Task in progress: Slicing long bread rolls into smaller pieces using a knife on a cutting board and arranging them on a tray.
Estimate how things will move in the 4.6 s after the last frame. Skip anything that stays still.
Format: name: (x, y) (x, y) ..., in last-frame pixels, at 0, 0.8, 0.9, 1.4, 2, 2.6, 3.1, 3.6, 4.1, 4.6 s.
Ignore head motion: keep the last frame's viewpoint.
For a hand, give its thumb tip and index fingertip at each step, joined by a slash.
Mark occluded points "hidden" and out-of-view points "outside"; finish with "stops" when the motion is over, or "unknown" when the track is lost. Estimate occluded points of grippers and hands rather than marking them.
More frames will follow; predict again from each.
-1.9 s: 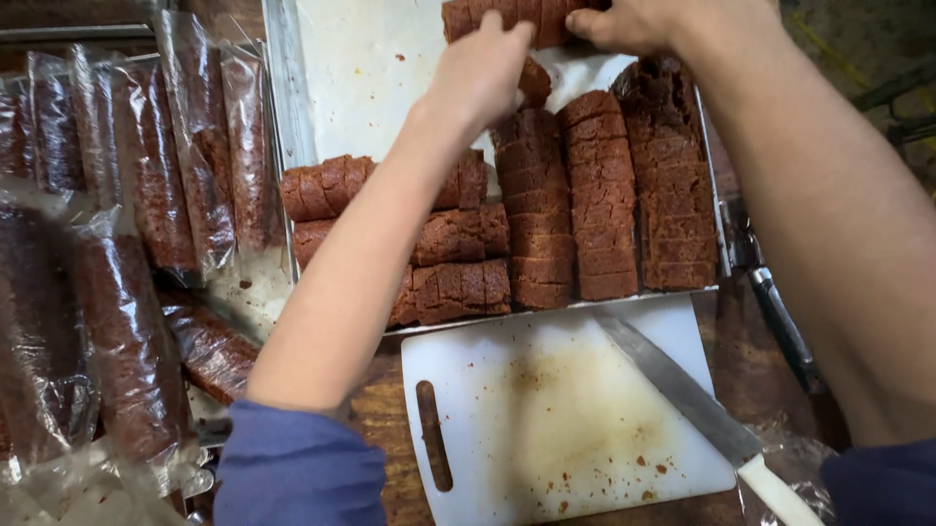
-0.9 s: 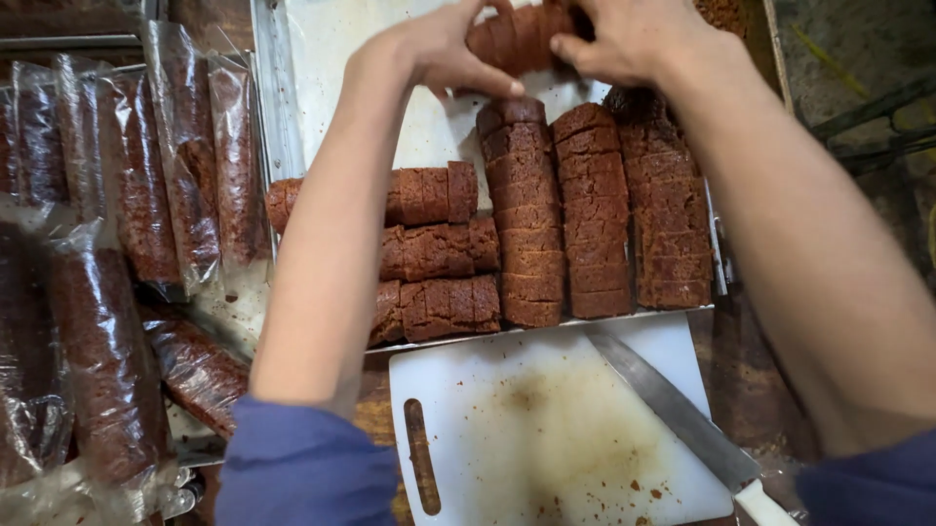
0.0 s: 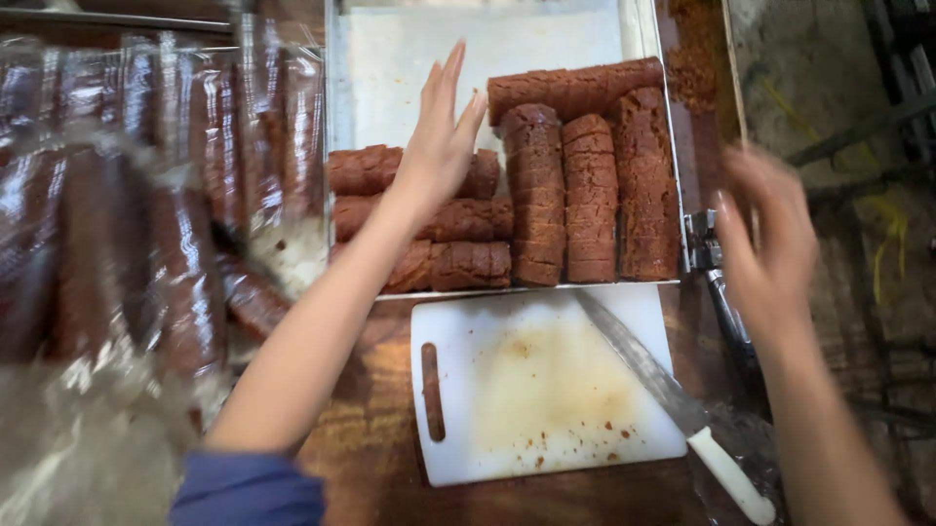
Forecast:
long brown bread roll: (102, 263) (99, 238) (114, 226) (381, 335) (656, 522) (633, 465) (730, 403) (534, 413) (533, 389) (524, 378)
long knife with white handle: (676, 406) (676, 406) (676, 406) (676, 406) (676, 406) (676, 406) (676, 406) (676, 406) (663, 377) (735, 472)
clear plastic wrapper: (102, 263) (95, 246) (110, 234) (374, 369) outside outside outside outside stops
left hand: (485, 102)/(463, 50) (176, 287)/(18, 241) (168, 267)/(25, 226) (431, 432)/(358, 309) outside/(635, 496) outside (155, 520)/(136, 470) (407, 523)/(399, 481) (551, 443)/(555, 376) (555, 417)/(533, 369)
right hand: (724, 198)/(726, 162) outside outside outside/(567, 517) (692, 518)/(628, 475) (631, 513)/(610, 468) (651, 412)/(778, 447) (548, 491)/(549, 437) (712, 470)/(712, 406) outside

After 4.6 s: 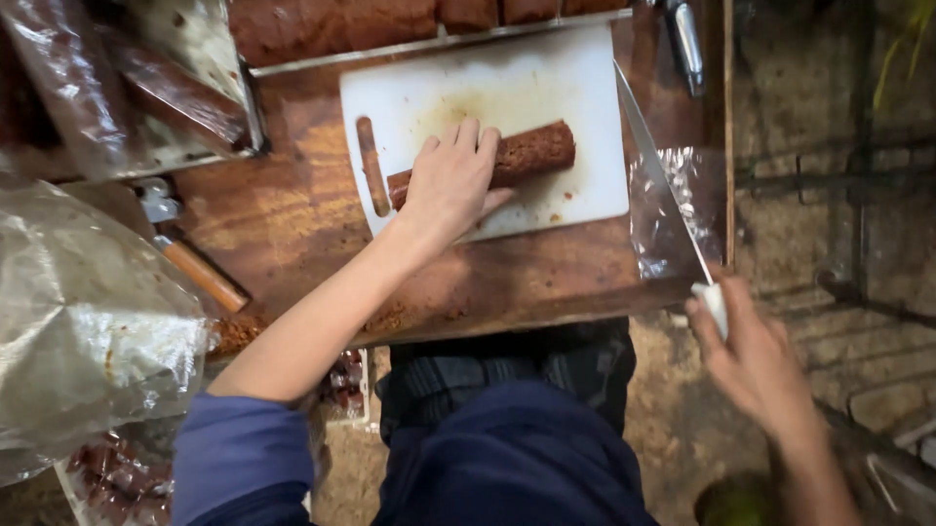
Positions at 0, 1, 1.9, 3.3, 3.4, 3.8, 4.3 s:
long knife with white handle: (680, 219) (593, 256) (571, 232) (559, 243) (558, 241) (559, 251) (520, 188)
left hand: (512, 196)/(486, 144) (546, 170)/(541, 142) (543, 175)/(534, 138) (499, 196)/(514, 143) (502, 198)/(509, 154) (494, 189)/(499, 158) (496, 175)/(497, 156)
right hand: (697, 305)/(708, 270) (609, 359)/(612, 298) (584, 317)/(586, 252) (574, 349)/(579, 276) (573, 339)/(577, 266) (581, 351)/(581, 282) (533, 282)/(534, 217)

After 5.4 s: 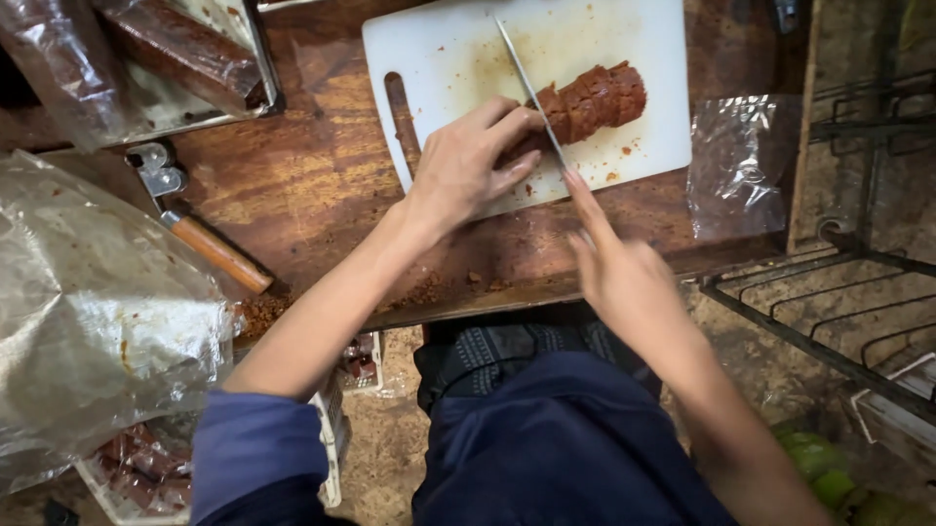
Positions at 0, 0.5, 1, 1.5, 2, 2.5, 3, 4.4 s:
long brown bread roll: (538, 124) (539, 126) (538, 133) (539, 137) (532, 133) (532, 135) stops
long knife with white handle: (559, 149) (575, 209) (588, 243) (566, 244) (584, 248) (529, 177) (577, 265) (533, 243)
left hand: (539, 155)/(537, 123) (547, 167)/(541, 116) (519, 171)/(523, 134) (518, 158)/(513, 128) (499, 182)/(504, 140) (498, 181)/(506, 145) (497, 203)/(493, 138) (460, 201)/(458, 162)
right hand: (571, 247)/(575, 174) (591, 304)/(594, 236) (610, 360)/(609, 287) (584, 339)/(588, 274) (608, 369)/(609, 300) (547, 269)/(532, 204) (599, 390)/(601, 317) (557, 353)/(554, 284)

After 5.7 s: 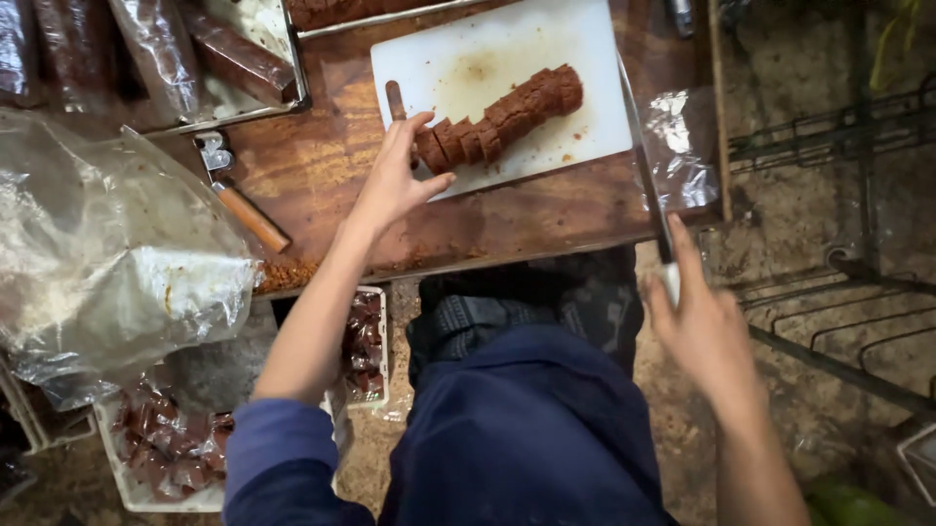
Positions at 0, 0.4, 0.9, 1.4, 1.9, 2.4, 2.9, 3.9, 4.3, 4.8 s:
long brown bread roll: (497, 121) (507, 128) (517, 125) (521, 121) outside hidden hidden outside stops
long brown bread roll: (158, 53) (158, 53) (158, 53) (158, 53) (158, 53) (158, 53) (158, 53) (412, 78) (529, 133) (538, 162)
long knife with white handle: (651, 197) (627, 110) (634, 119) stops
clear plastic wrapper: (158, 53) (158, 53) (158, 53) (158, 53) (158, 53) (158, 53) (158, 53) (414, 75) (531, 122) (532, 141)
left hand: (452, 185)/(431, 116) (507, 165)/(476, 114) (505, 154)/(493, 104) (499, 171)/(467, 113) outside unknown
right hand: (649, 290)/(664, 220) (646, 190)/(661, 138) (552, 129)/(540, 74) (541, 143)/(546, 66) outside unknown

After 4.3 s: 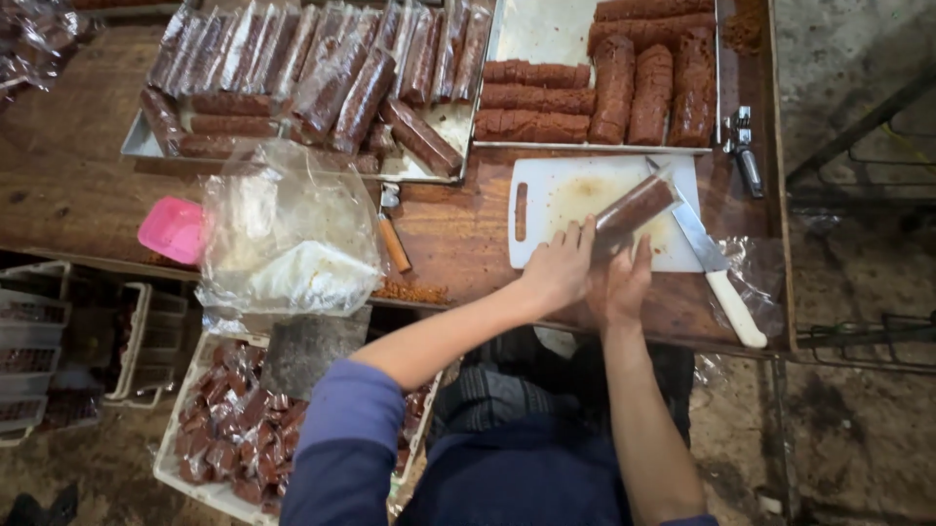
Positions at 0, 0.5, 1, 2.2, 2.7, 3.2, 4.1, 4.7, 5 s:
long brown bread roll: (614, 225) (617, 249) (622, 269) (582, 228) (600, 237) (595, 236) (592, 227) stops
long knife with white handle: (705, 251) (705, 251) (705, 251) (705, 251) (702, 244) (716, 236) (648, 249) (654, 286) (651, 290)
clear plastic wrapper: (617, 219) (615, 235) (375, 128) (295, 232) stops
left hand: (585, 285)/(590, 220) (587, 239)/(586, 219) (270, 139)/(286, 110) (547, 242)/(543, 210) (598, 265)/(597, 225) (621, 252)/(617, 217) (627, 236)/(637, 216) (619, 230)/(629, 207) (612, 230)/(619, 210)
right hand: (648, 233)/(616, 213) (651, 248)/(633, 227) (623, 256)/(619, 249) (599, 253)/(600, 209) (712, 309)/(729, 254) (727, 286)/(733, 257) (651, 305)/(652, 264) (657, 341)/(670, 289) (657, 352)/(665, 295)

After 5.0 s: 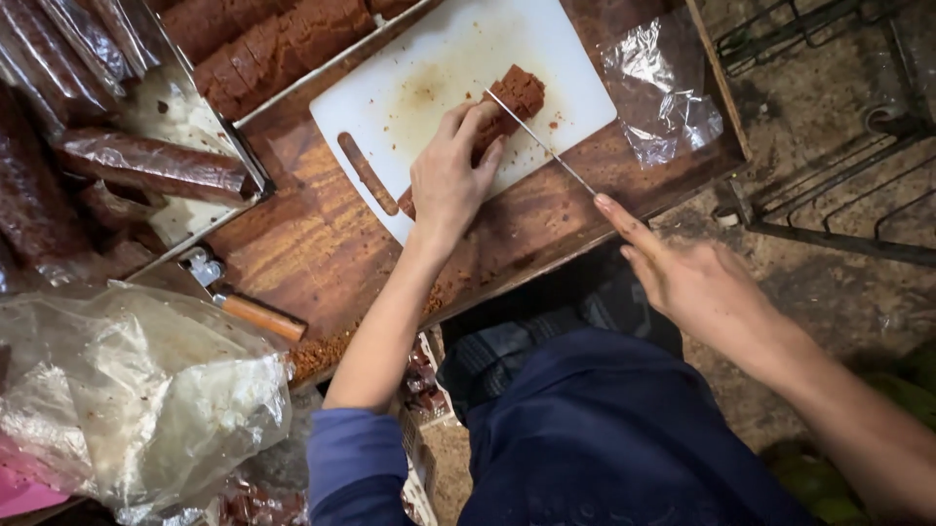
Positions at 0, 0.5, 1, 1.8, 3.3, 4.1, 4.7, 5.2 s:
long brown bread roll: (474, 146) (470, 137) (476, 141) (476, 139) (475, 127) (473, 138) (477, 132) (475, 145)
long knife with white handle: (585, 184) (533, 139) (597, 198) (498, 128) (523, 175) (554, 217) (508, 188) (572, 240)
left hand: (502, 141)/(495, 109) (498, 127)/(488, 103) (495, 149)/(485, 109) (492, 145)/(480, 116) (475, 149)/(464, 130) (469, 179)/(452, 145) (468, 163)/(455, 141) (462, 196)/(447, 159)
right hand: (632, 266)/(611, 201) (572, 213)/(550, 148) (646, 280)/(621, 206) (539, 202)/(515, 137) (562, 246)/(537, 193) (606, 297)/(580, 231) (543, 257)/(516, 203) (617, 321)/(579, 259)

